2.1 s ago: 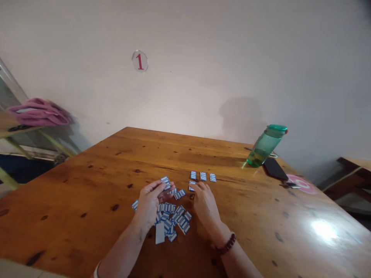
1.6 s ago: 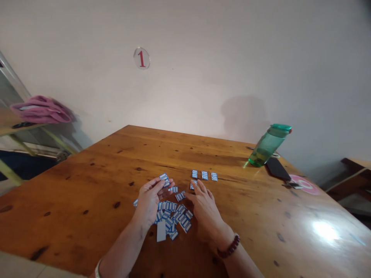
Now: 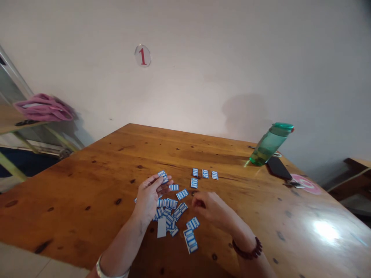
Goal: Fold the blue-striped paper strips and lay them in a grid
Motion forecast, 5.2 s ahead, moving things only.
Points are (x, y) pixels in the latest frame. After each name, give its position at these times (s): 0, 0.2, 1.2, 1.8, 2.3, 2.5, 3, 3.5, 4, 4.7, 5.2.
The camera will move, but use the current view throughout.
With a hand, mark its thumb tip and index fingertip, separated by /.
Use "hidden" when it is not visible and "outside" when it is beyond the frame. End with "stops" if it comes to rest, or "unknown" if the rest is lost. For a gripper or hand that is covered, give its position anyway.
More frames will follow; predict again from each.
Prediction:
stack of blue-striped paper strips: (163, 177) (163, 177) (171, 182) (182, 190) (183, 191) (184, 191) (184, 191) (166, 178) (158, 166) (156, 173) (158, 173)
small blue-striped paper strip: (193, 224) (192, 224) hidden (185, 190) hidden hidden hidden hidden hidden hidden hidden
left hand: (165, 178)/(162, 177) (165, 179)/(161, 177) (174, 183)/(174, 182) (184, 191)/(186, 190) (186, 191)/(188, 192) (188, 191)/(190, 192) (189, 193)/(191, 194) (169, 177)/(169, 176) (159, 167)/(159, 165) (157, 174)/(157, 172) (158, 174)/(158, 173)
right hand: (197, 210)/(192, 213) (199, 220)/(192, 218) (191, 207)/(187, 210) (186, 191)/(189, 200) (188, 190)/(191, 195) (188, 190)/(191, 196) (188, 191)/(190, 197) (189, 196)/(178, 197) (182, 210)/(165, 209) (168, 226)/(165, 213) (162, 236)/(166, 224)

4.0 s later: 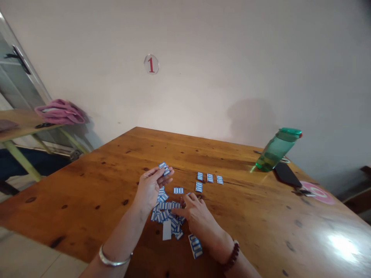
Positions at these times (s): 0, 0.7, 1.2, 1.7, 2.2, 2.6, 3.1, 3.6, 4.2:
stack of blue-striped paper strips: (164, 168) (162, 176) (164, 176) (164, 176) (164, 176) (165, 176) (171, 181) (177, 187) (184, 190)
white-backed striped paper strip: (167, 230) (167, 225) (166, 226) (165, 225) (171, 216) (176, 208) (183, 199) (187, 196) (185, 188)
left hand: (165, 170)/(165, 168) (164, 176)/(163, 175) (164, 177)/(164, 175) (164, 177)/(165, 175) (164, 178)/(165, 175) (165, 178)/(165, 176) (174, 181)/(173, 181) (182, 188)/(179, 187) (189, 193)/(185, 193)
right hand: (187, 213)/(171, 212) (173, 228)/(170, 215) (167, 239)/(171, 227) (168, 231)/(168, 227) (168, 220)/(166, 217) (177, 209)/(168, 208) (185, 194)/(184, 193) (187, 191)/(187, 195) (188, 190)/(190, 194)

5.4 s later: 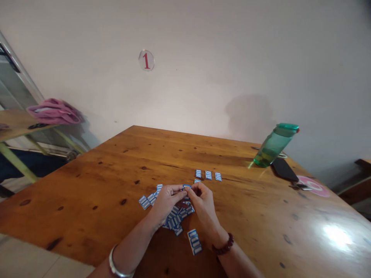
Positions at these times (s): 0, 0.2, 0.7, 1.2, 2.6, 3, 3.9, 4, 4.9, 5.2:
stack of blue-striped paper strips: (185, 188) (180, 186) (170, 179) (173, 180) (183, 187) (184, 186) (198, 183) (198, 183) (189, 195) (189, 195)
small blue-striped paper strip: hidden hidden hidden (182, 196) (192, 190) hidden hidden hidden hidden hidden
left hand: (192, 192)/(194, 191) (184, 186)/(185, 186) (173, 180)/(173, 179) (177, 180)/(176, 180) (187, 188)/(184, 188) (188, 189)/(183, 192) (182, 198)/(186, 193) (184, 205)/(187, 191) (180, 205)/(183, 189) (181, 208)/(185, 190)
right hand: (187, 187)/(189, 194) (186, 190)/(186, 193) (178, 225)/(173, 219) (184, 194)/(185, 198) (193, 182)/(193, 192) (185, 189)/(188, 192) (202, 183)/(204, 187) (201, 184)/(203, 188) (194, 196)/(192, 198) (193, 196)/(191, 198)

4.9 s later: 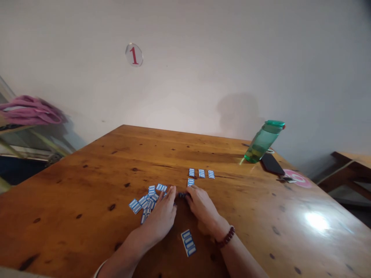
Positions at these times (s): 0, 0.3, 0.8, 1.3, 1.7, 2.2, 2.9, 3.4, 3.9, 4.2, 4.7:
left hand: (173, 206)/(176, 189) (174, 209)/(178, 190) (178, 197)/(178, 198) (177, 190)/(174, 193) (177, 191)/(174, 193) (178, 190)/(174, 193) (177, 190)/(174, 193) (177, 191)/(173, 193) (177, 191)/(174, 193) (177, 194)/(177, 196) (178, 191)/(176, 193)
right hand: (187, 196)/(185, 198) (186, 195)/(184, 198) (181, 196)/(180, 202) (182, 192)/(184, 197) (183, 191)/(184, 196) (184, 190)/(183, 197) (183, 194)/(184, 196) (184, 193)/(184, 196) (184, 188)/(182, 196) (182, 195)/(179, 199) (181, 190)/(178, 194)

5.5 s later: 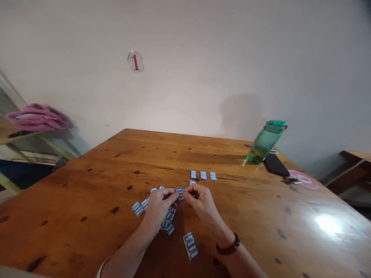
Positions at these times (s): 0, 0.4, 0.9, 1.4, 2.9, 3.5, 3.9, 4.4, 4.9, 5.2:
left hand: (181, 194)/(182, 198) (181, 194)/(182, 199) (181, 194)/(181, 200) (179, 194)/(179, 198) (180, 194)/(181, 199) (173, 193)/(177, 184) (175, 205)/(180, 189) (178, 211)/(182, 192) (180, 213)/(183, 193) (180, 208)/(183, 190)
right hand: (183, 193)/(184, 197) (183, 193)/(183, 198) (183, 192)/(185, 197) (188, 187)/(188, 193) (181, 193)/(183, 194) (191, 194)/(189, 197) stops

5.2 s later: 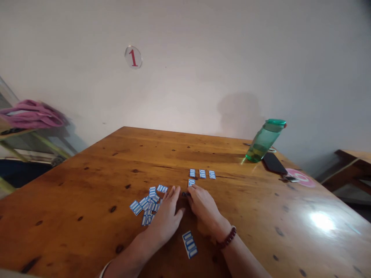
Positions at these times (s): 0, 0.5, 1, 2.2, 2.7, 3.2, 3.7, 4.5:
stack of blue-striped paper strips: (185, 195) (180, 193) (180, 196) (179, 192) (183, 190) (209, 178) (202, 183) (201, 185)
left hand: (179, 207)/(182, 189) (181, 196)/(179, 195) (179, 194)/(176, 196) (180, 194)/(176, 200) (181, 196)/(181, 200) (175, 189)/(175, 195) (174, 189)/(174, 193) (172, 187)/(173, 192)
right hand: (190, 195)/(187, 197) (180, 195)/(182, 201) (182, 192)/(183, 197) (181, 192)/(184, 196) (184, 190)/(187, 195) (210, 177)/(213, 183) (204, 183)/(204, 188) (206, 185)/(203, 185)

